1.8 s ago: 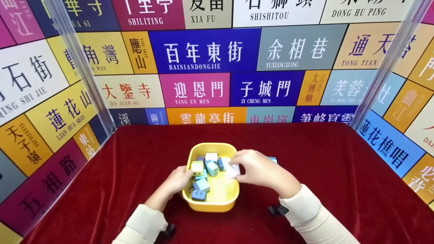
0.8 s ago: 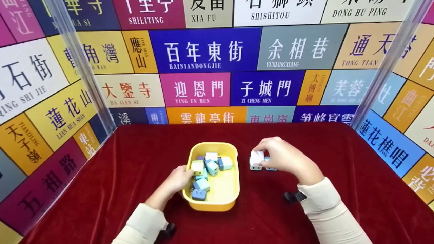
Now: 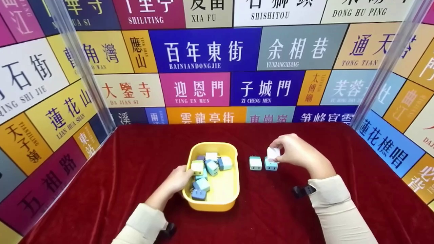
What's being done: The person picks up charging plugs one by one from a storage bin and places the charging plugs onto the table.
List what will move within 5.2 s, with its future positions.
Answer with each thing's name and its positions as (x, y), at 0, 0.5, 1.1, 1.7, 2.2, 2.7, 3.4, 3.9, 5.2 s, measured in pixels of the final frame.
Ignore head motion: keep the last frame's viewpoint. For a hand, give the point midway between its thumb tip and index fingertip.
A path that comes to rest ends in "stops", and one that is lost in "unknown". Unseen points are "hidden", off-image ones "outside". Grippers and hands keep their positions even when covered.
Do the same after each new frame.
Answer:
white charging plug: (273, 153) (282, 155) (287, 159) (287, 163) stops
right hand: (276, 152) (285, 152) (290, 157) (290, 161) (289, 162) (289, 162) (288, 156) (279, 152) (249, 160)

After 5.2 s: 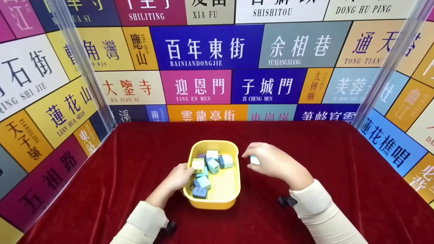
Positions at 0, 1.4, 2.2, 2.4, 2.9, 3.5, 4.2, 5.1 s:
teal and blue charging plug: (199, 192) (199, 193) (206, 195) (210, 195) (222, 191) stops
right hand: (250, 158) (206, 188) (213, 192) (216, 191) (226, 181) (226, 176) (225, 184) (225, 185)

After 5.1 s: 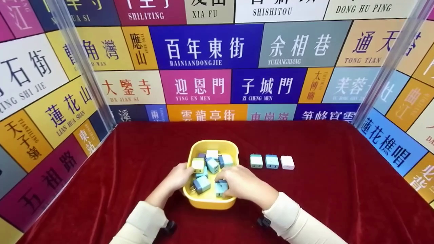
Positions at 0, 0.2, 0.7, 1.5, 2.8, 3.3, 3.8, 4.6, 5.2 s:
teal and blue charging plug: (221, 188) (222, 188) (222, 188) (222, 184) (238, 166) (250, 159) (267, 151) (289, 148) (301, 152)
right hand: (225, 185) (225, 186) (225, 186) (224, 181) (240, 163) (253, 156) (269, 150) (292, 146) (303, 148)

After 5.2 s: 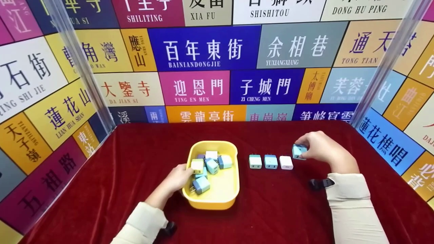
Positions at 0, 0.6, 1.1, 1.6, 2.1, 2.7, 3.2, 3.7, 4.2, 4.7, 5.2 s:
teal and blue charging plug: (299, 152) (303, 158) (302, 161) stops
right hand: (301, 148) (304, 155) (304, 157) (303, 159) (304, 160) (304, 159) (304, 154) (300, 150) (292, 145) (282, 147) (273, 149)

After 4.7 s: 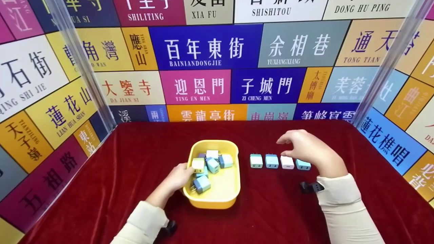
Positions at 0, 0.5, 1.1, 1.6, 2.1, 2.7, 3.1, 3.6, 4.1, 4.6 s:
right hand: (284, 146) (274, 149) (263, 153) (251, 159) (239, 167) (228, 172) (221, 166) (209, 163) (204, 165) (202, 164)

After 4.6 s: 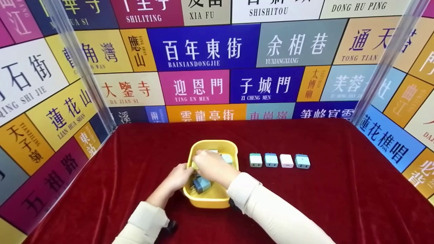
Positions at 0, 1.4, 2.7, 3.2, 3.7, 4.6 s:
yellow charging plug: (195, 165) (211, 176) (247, 168) (268, 159) (284, 152) (308, 148)
right hand: (202, 164) (215, 174) (248, 165) (269, 157) (285, 149) (309, 145)

